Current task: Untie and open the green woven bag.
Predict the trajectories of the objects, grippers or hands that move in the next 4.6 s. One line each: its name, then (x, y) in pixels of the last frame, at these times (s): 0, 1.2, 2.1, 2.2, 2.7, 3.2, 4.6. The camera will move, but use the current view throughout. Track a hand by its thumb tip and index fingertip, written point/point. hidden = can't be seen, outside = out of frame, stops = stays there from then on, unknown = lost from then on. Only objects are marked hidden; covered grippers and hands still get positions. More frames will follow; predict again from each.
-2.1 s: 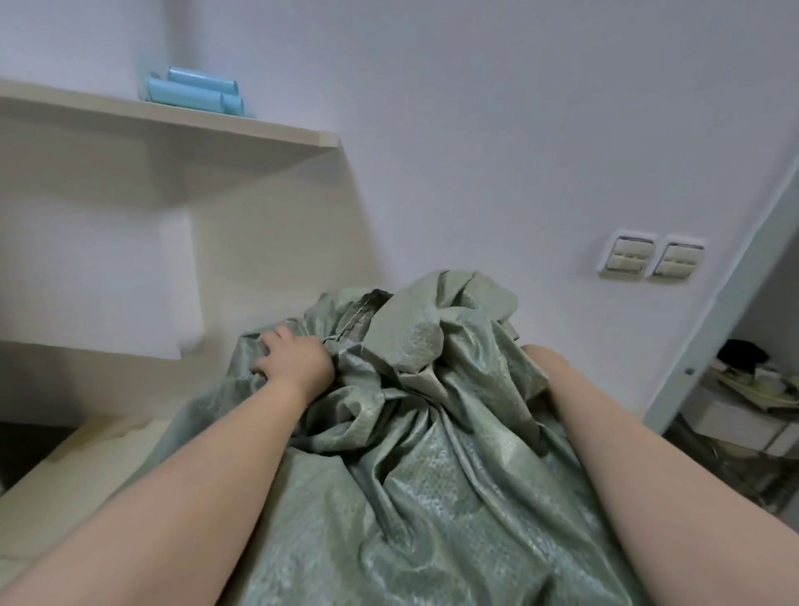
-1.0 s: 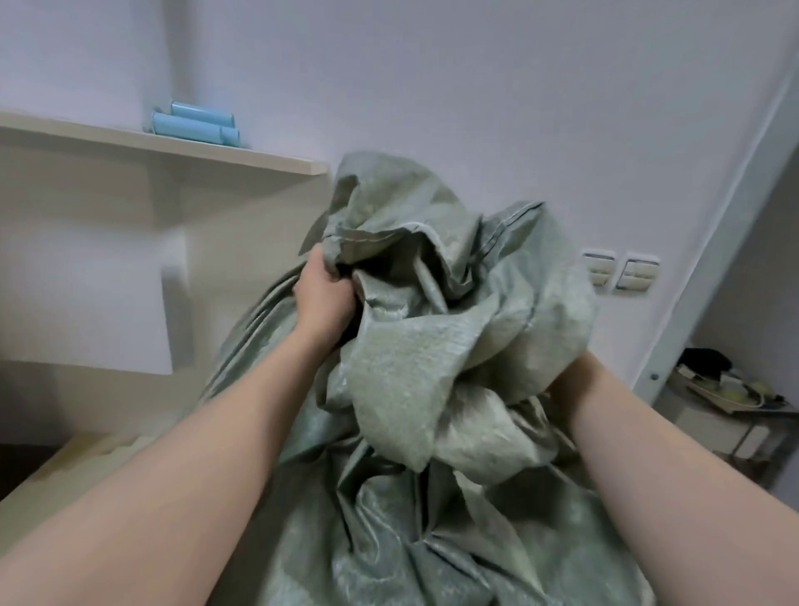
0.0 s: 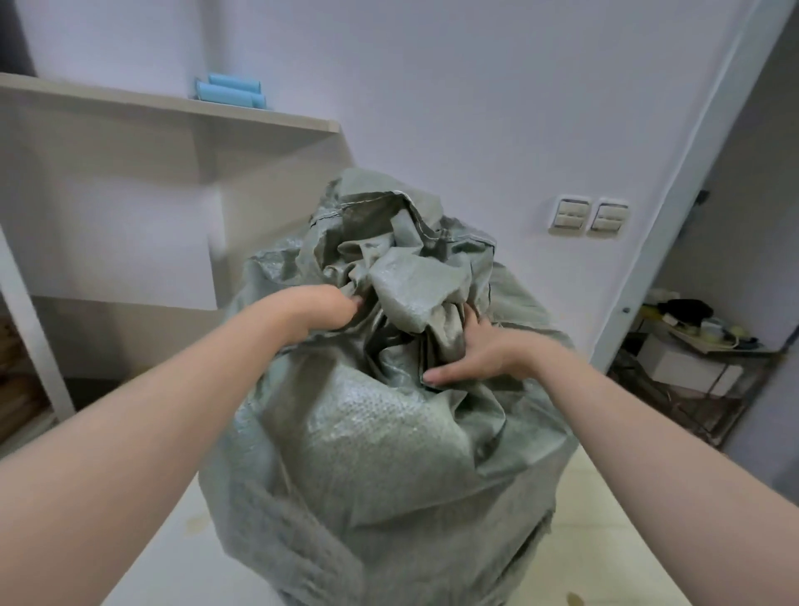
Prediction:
green woven bag: (387, 400) (396, 370) (383, 411) (382, 413) (378, 389) (399, 361) (387, 333)
left hand: (368, 294)/(337, 295) (375, 289)/(363, 289) (293, 324)/(300, 325) (278, 289)/(289, 286) (378, 315)/(358, 297) (355, 229)/(322, 224) (310, 241)/(319, 247)
right hand: (424, 378)/(464, 299) (439, 302)/(449, 278) (442, 363)/(453, 375) (442, 327)/(439, 339) (408, 333)/(412, 327) (420, 195)/(453, 214) (436, 250)/(437, 256)

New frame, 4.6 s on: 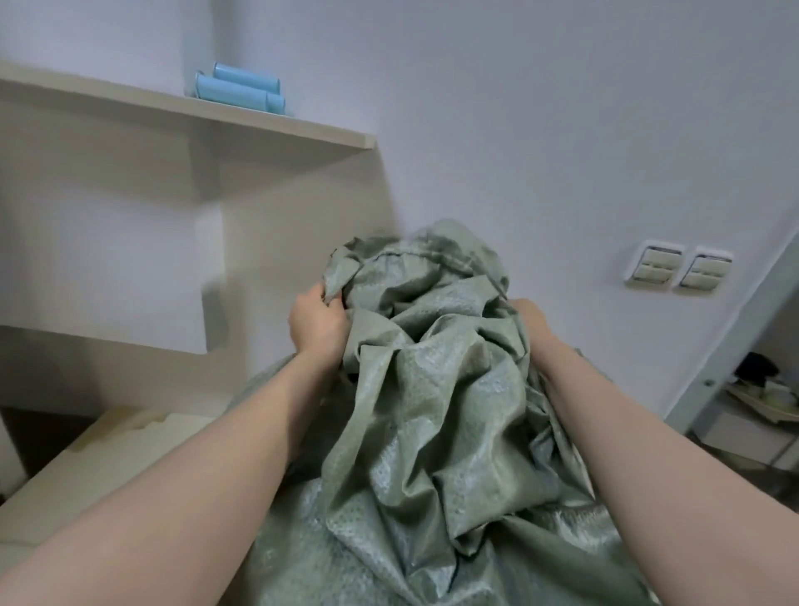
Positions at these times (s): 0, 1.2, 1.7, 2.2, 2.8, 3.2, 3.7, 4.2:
green woven bag: (424, 431) (420, 448) (504, 537) (487, 535) (504, 546) (499, 580) outside (480, 595)
left hand: (327, 294)/(339, 301) (364, 347)/(347, 328) (636, 356)/(549, 259) (512, 471)/(558, 379) (441, 361)/(441, 338) (422, 386)/(437, 350) outside/(527, 424) (393, 490)/(445, 429)
right hand: (495, 314)/(501, 327) (475, 343)/(473, 349) (621, 356)/(639, 338) (650, 498)/(664, 479) (691, 346)/(656, 368) (636, 532)/(598, 389) (593, 528)/(586, 416) (613, 539)/(616, 533)

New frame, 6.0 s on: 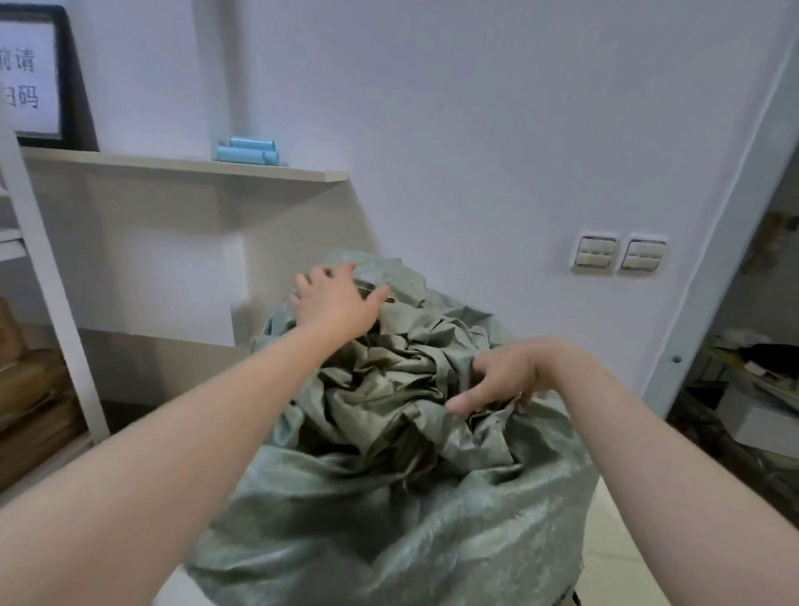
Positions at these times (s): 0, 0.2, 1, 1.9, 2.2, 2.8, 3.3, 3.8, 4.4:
green woven bag: (399, 444) (399, 418) (403, 376) (407, 417) (400, 454) (400, 474) (440, 420) (406, 443) (276, 472)
left hand: (385, 283)/(349, 261) (351, 264)/(298, 257) (375, 283)/(374, 287) (337, 287)/(315, 273) (382, 320)/(320, 280) (400, 389)/(354, 292) (447, 262)/(381, 199) (424, 246)/(306, 247) (291, 295)/(267, 222)
right hand: (442, 412)/(462, 394) (478, 273)/(501, 308) (463, 289)/(461, 287) (463, 288)/(474, 292) (445, 445)/(472, 364) (424, 395)/(423, 349) (510, 285)/(512, 218) (461, 287)/(489, 272) (290, 304)/(282, 294)

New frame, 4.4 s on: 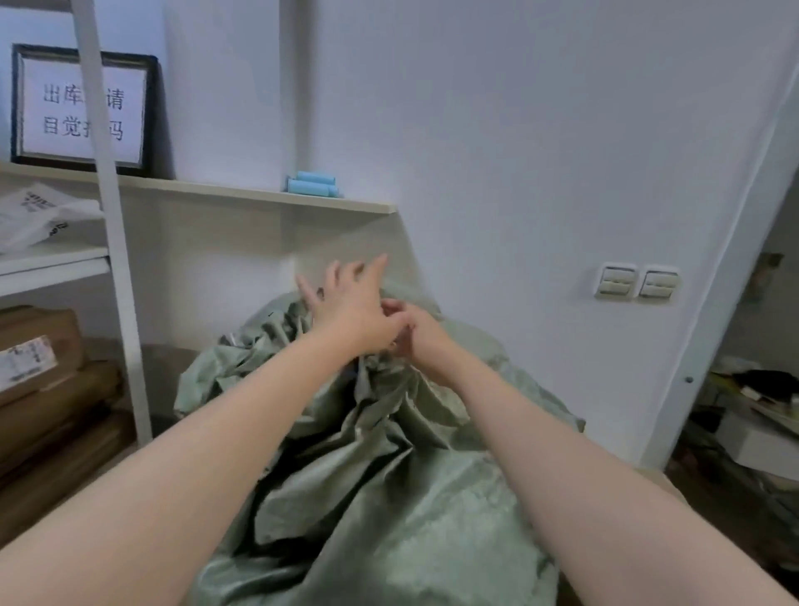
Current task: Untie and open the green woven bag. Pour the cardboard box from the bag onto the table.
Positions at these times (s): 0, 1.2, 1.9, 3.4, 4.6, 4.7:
green woven bag: (387, 462) (352, 456) (319, 453) (231, 463) (202, 417) (205, 419)
left hand: (404, 310)/(382, 249) (358, 344)/(377, 332) (339, 381)/(341, 368) (243, 363)/(256, 359) (234, 388)/(226, 341) (197, 368)/(205, 348)
right hand: (390, 318)/(377, 310) (456, 361)/(452, 358) (437, 356)/(448, 347) (358, 467)/(361, 447) (269, 326)/(262, 332) (261, 348)/(274, 346)

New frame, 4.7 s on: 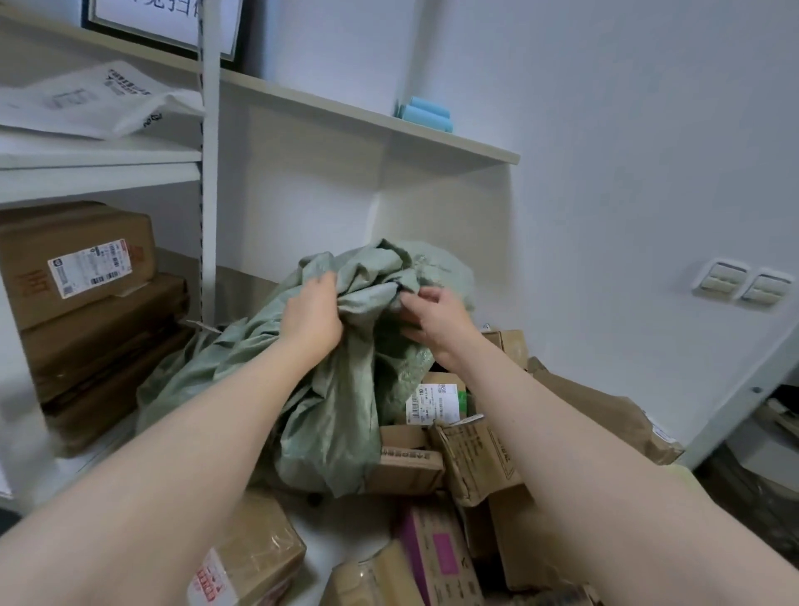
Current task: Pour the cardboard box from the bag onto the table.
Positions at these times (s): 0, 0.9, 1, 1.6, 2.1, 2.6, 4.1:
green woven bag: (331, 362) (314, 360) (319, 360) (329, 346) (354, 314) (361, 318) (360, 299)
small box with red and white tape: hidden hidden hidden (341, 409) (379, 396) (407, 395) hidden
left hand: (324, 307)/(332, 286) (293, 345)/(307, 327) (292, 343)/(306, 330) (285, 340)/(272, 311) (308, 328)/(307, 322) (329, 309)/(344, 307) (294, 259)/(302, 255)
right hand: (398, 297)/(403, 296) (375, 340)/(385, 343) (385, 338)/(394, 342) (404, 333)/(407, 336) (454, 332)/(442, 342) (449, 331)/(477, 344) (439, 373)/(456, 378)

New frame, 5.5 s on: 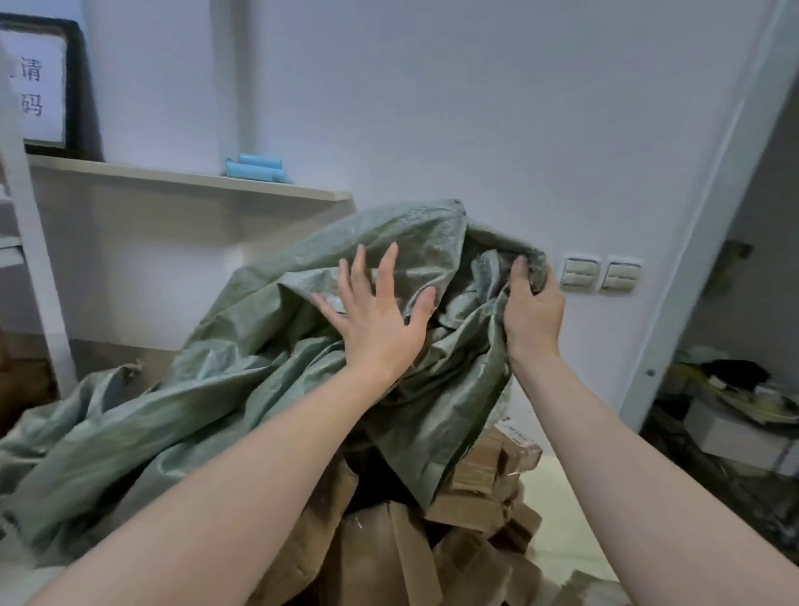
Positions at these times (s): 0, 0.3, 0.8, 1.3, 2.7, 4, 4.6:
green woven bag: (300, 362) (380, 431) (401, 448) (397, 423) (375, 477) (481, 511) (431, 548)
left hand: (426, 282)/(394, 243) (491, 400)/(465, 398) (439, 348)/(414, 318) (383, 320)/(379, 332) (422, 575)/(446, 495) (582, 602)/(563, 580) (320, 486)/(316, 438)
right hand: (515, 252)/(506, 253) (545, 361)/(543, 384) (515, 390)/(519, 390) (524, 339)/(523, 340) outside outside (403, 497)/(400, 442)

